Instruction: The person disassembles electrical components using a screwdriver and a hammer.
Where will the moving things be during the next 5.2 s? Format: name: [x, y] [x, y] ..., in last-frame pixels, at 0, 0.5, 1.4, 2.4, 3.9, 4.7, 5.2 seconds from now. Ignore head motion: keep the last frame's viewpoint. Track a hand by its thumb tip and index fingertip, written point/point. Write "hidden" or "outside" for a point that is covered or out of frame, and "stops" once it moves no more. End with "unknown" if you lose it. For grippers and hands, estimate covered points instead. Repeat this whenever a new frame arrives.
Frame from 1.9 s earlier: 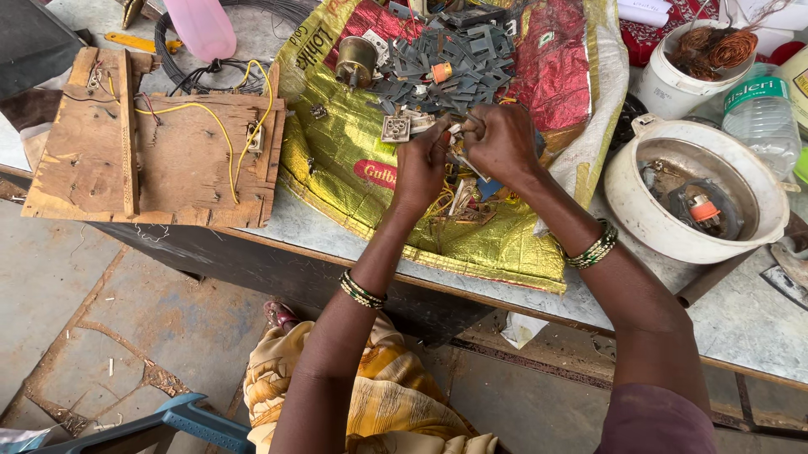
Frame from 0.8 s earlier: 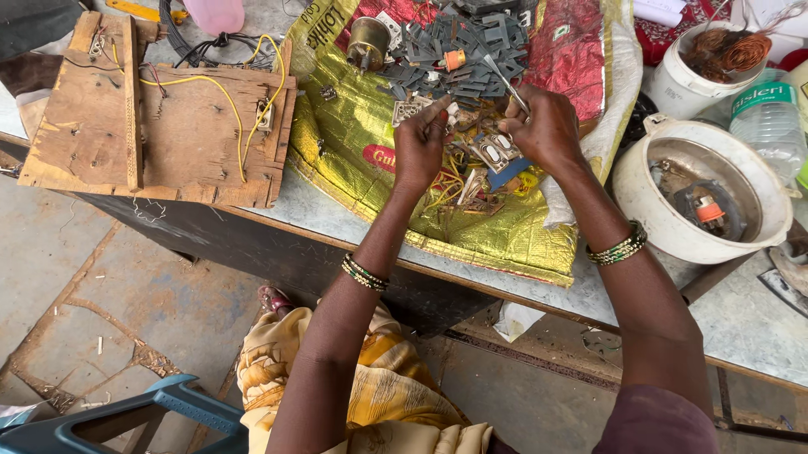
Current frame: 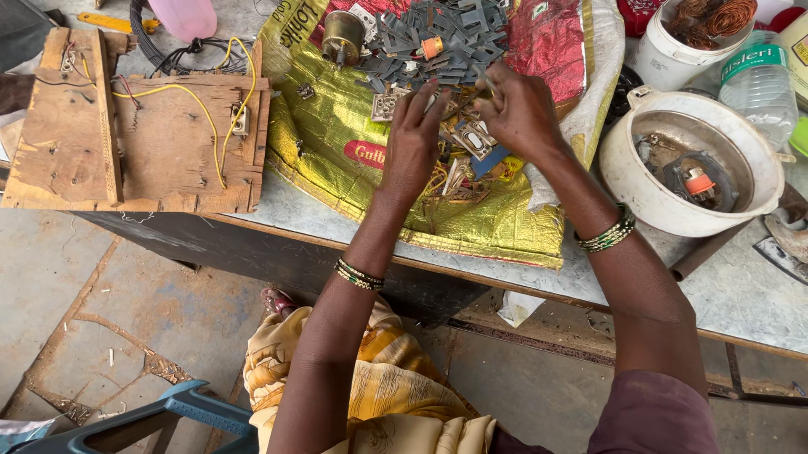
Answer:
green-handled screwdriver: [492, 91] [460, 98] [483, 113] [486, 93] [497, 93] [514, 93] [512, 93]
white rectangular electrical switch: [432, 101] [412, 85] [402, 77] [397, 101] [442, 123] [455, 110] [459, 110]
left hand: [428, 103]/[430, 83] [403, 95]/[405, 76] [396, 92]/[394, 68] [378, 93]/[394, 84] [418, 97]/[449, 99] [428, 101]/[444, 96] [447, 118]/[451, 99]
right hand: [475, 107]/[483, 95] [490, 103]/[458, 80] [471, 106]/[445, 74] [503, 118]/[489, 85] [461, 110]/[466, 113] [477, 91]/[484, 103] [475, 92]/[482, 105]

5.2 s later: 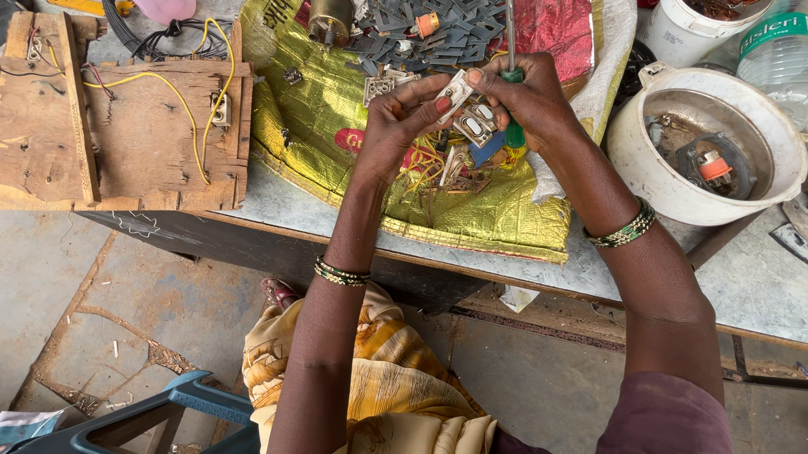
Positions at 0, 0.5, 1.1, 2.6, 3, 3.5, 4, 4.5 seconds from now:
green-handled screwdriver: [513, 73] [492, 78] [468, 109] [481, 123] stops
rusty claw hammer: [722, 238] [722, 238] [722, 238] [754, 235] [800, 243] outside [431, 158] [425, 92]
white rectangular electrical switch: [454, 95] [393, 85] [349, 149] [366, 144] [360, 144] [355, 148] [358, 144] [362, 141]
left hand: [441, 103]/[446, 82] [373, 77]/[379, 76] [337, 118]/[325, 139] [355, 137]/[352, 146] [349, 143]/[346, 136] [328, 137]/[332, 139] [351, 167]/[333, 154] [353, 159]/[348, 156]
right hand: [471, 74]/[479, 87] [476, 69]/[470, 62] [459, 73]/[475, 86] [719, 240]/[804, 205] [791, 265]/outside outside [474, 215]/[472, 153] [466, 179]/[470, 116]

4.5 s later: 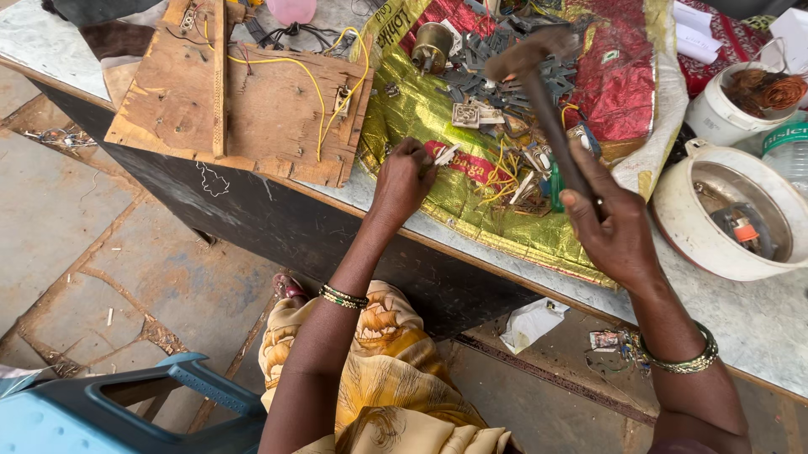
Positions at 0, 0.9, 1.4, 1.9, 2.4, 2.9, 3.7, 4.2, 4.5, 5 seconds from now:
rusty claw hammer: [549, 120] [513, 150] [495, 170] [516, 171] [488, 176] [517, 176] [531, 171] [529, 167] [525, 165] [514, 172]
left hand: [430, 170]/[426, 166] [429, 174]/[425, 165] [432, 172]/[429, 160] [420, 154]/[414, 158] [425, 159]/[418, 159] [435, 158]/[429, 161] [478, 223]/[486, 212] outside [479, 297]/[483, 291] [456, 197]/[449, 198]
right hand: [559, 199]/[571, 149] [529, 203]/[532, 157] [517, 216]/[517, 175] [530, 207]/[534, 167] [511, 214]/[508, 172] [538, 194]/[525, 170] [545, 194]/[542, 161] [544, 194]/[542, 163] [540, 192]/[538, 162] [534, 198]/[529, 168]

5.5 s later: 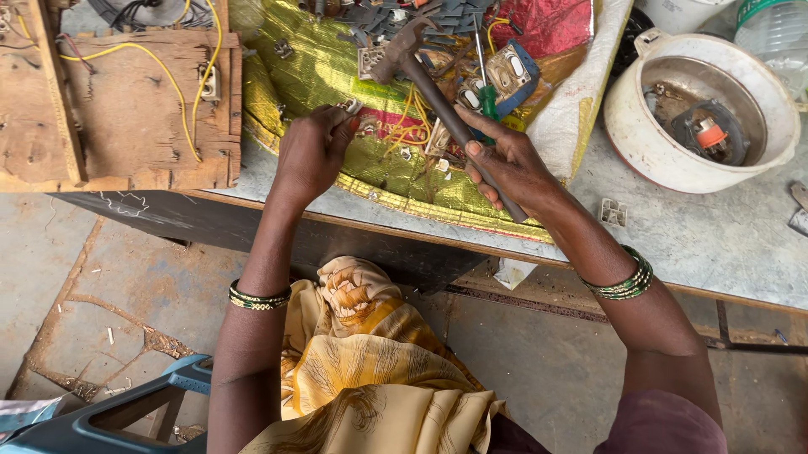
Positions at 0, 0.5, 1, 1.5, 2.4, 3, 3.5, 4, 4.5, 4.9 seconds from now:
rusty claw hammer: [448, 116] [447, 114] [445, 113] [446, 116] [407, 74] [400, 112] [406, 112] stops
left hand: [355, 119]/[351, 116] [359, 128]/[358, 128] [406, 170]/[399, 165] [395, 150]/[393, 147] [319, 75]/[323, 86] [319, 55]/[318, 48] [323, 53]/[325, 50] [333, 59]/[329, 52] stops
right hand: [465, 146]/[460, 108] [464, 145]/[459, 107] [464, 147]/[459, 107] [466, 151]/[461, 111] [444, 125]/[436, 77] [429, 143]/[421, 98] [445, 147]/[429, 103] [442, 146]/[430, 105] [446, 145]/[433, 101] [443, 138]/[433, 93]

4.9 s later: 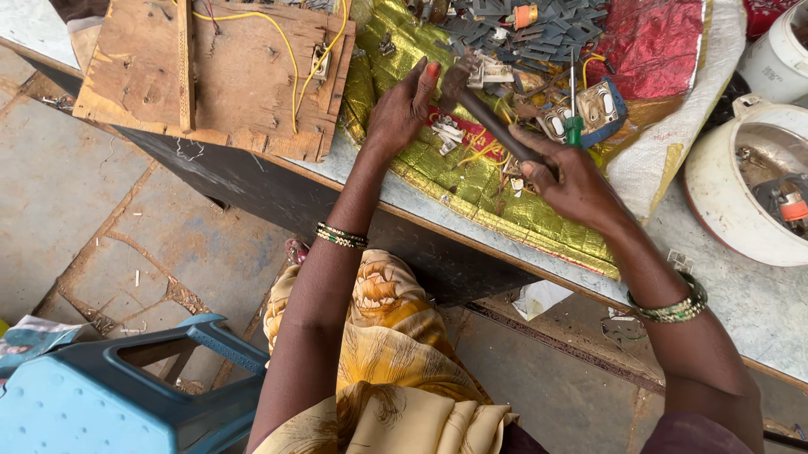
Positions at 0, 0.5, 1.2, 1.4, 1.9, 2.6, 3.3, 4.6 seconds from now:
rusty claw hammer: [494, 126] [491, 124] [512, 105] [507, 106] [507, 107] [511, 114] [501, 120] [504, 119]
left hand: [432, 70]/[419, 60] [432, 67]/[420, 56] [442, 115]/[442, 102] [449, 120]/[437, 112] [440, 125]/[433, 114] [425, 93]/[434, 84] [375, 34]/[385, 4] [409, 109]/[406, 114]

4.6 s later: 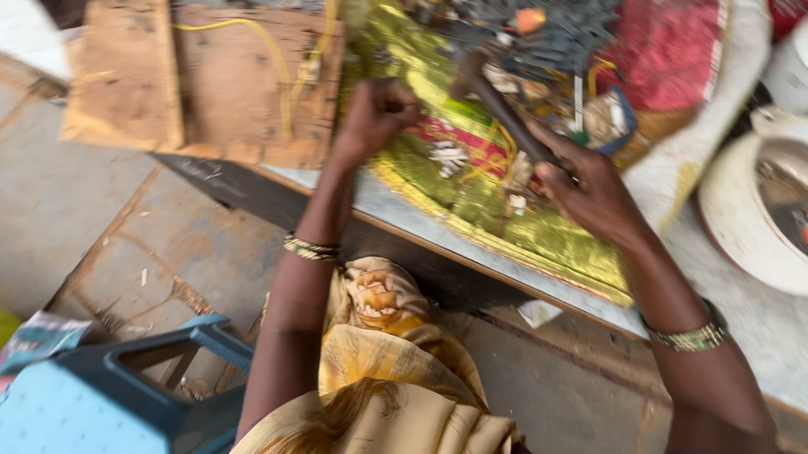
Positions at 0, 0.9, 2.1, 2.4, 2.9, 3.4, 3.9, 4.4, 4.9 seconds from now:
rusty claw hammer: [513, 124] [503, 105] [500, 124] [501, 124] [489, 124] [492, 121] [490, 109] [510, 180] [506, 157]
white rectangular electrical switch: [447, 156] [447, 156] [447, 156] [447, 156] [447, 156] [447, 156] [447, 156] [447, 156] [435, 134]
left hand: [414, 110]/[410, 116] [405, 57]/[405, 66] outside outside outside outside [455, 347]/[467, 283] [438, 161]/[418, 135] [423, 137]/[412, 134]
right hand: [539, 172]/[534, 125] [522, 144]/[518, 95] [513, 158]/[508, 108] [513, 158]/[509, 110] [501, 159]/[501, 109] [501, 154]/[502, 107] [510, 151]/[510, 102] [550, 225]/[542, 176] [545, 211]/[542, 163]

